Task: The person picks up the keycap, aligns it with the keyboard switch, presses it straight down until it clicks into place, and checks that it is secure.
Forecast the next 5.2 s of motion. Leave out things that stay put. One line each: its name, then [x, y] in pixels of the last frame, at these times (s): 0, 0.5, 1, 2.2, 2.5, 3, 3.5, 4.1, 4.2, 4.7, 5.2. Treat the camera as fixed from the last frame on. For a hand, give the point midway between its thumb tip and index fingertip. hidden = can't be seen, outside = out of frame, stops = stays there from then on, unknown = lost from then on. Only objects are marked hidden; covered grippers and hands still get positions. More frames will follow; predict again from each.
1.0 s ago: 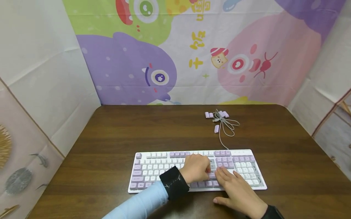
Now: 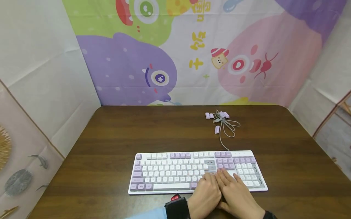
left hand: [212, 181] [215, 182] [214, 184] [212, 186] [212, 186] [211, 188] [210, 184] [210, 143] [211, 140] [216, 132] [214, 140]
right hand: [211, 185] [211, 188] [211, 188] [211, 189] [217, 184] [249, 178] stops

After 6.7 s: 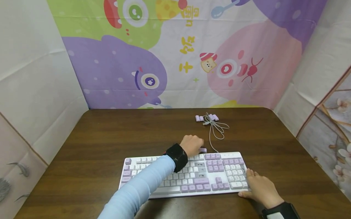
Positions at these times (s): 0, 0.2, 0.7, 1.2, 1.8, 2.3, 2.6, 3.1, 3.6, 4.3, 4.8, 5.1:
purple Enter keycap: [203, 150] [203, 150] [203, 150] [203, 164] hidden hidden hidden hidden hidden hidden hidden hidden
left hand: [197, 146] [197, 147] [197, 147] [199, 162] [193, 170] stops
right hand: [239, 179] [239, 179] [239, 179] [239, 179] [239, 179] [222, 176] [201, 181] [200, 181] [199, 179] [200, 182] stops

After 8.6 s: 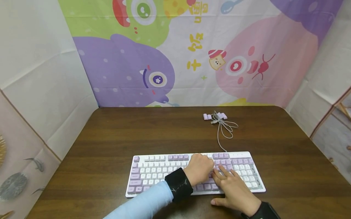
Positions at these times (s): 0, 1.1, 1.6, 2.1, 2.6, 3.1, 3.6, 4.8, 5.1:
left hand: [204, 167] [204, 166] [202, 166] [205, 160] [203, 130] [208, 122] [205, 122] [202, 135] [202, 139]
right hand: [208, 184] [246, 179] stops

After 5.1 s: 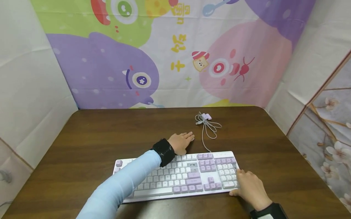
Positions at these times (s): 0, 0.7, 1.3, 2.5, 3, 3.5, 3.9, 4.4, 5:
short purple keycap: hidden [192, 139] [196, 145] hidden hidden hidden hidden hidden [195, 170]
left hand: [187, 140] [188, 140] [190, 142] [187, 164] [188, 165] [189, 173] [189, 175] [188, 176] [130, 185]
right hand: [229, 179] [229, 179] [229, 179] [229, 179] [214, 177] [191, 182] stops

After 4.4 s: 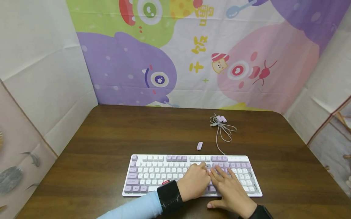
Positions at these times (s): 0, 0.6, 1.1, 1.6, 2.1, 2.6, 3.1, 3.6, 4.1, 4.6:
long purple keycap: [219, 119] [219, 119] [219, 119] [219, 119] [217, 119] [224, 119] [236, 126] [230, 125] stops
purple Backspace keycap: [224, 119] [224, 119] [224, 119] [224, 119] hidden hidden hidden [238, 136] [233, 143] [231, 143]
bundled white USB cable: [224, 129] [224, 129] [224, 129] [224, 129] [215, 123] [217, 127] [220, 128] stops
left hand: [202, 177] [145, 180] [140, 179] stops
right hand: [204, 184] [203, 183] [209, 155] [214, 127] [209, 121] [216, 120] [229, 129] [227, 140] [229, 142] [229, 146]

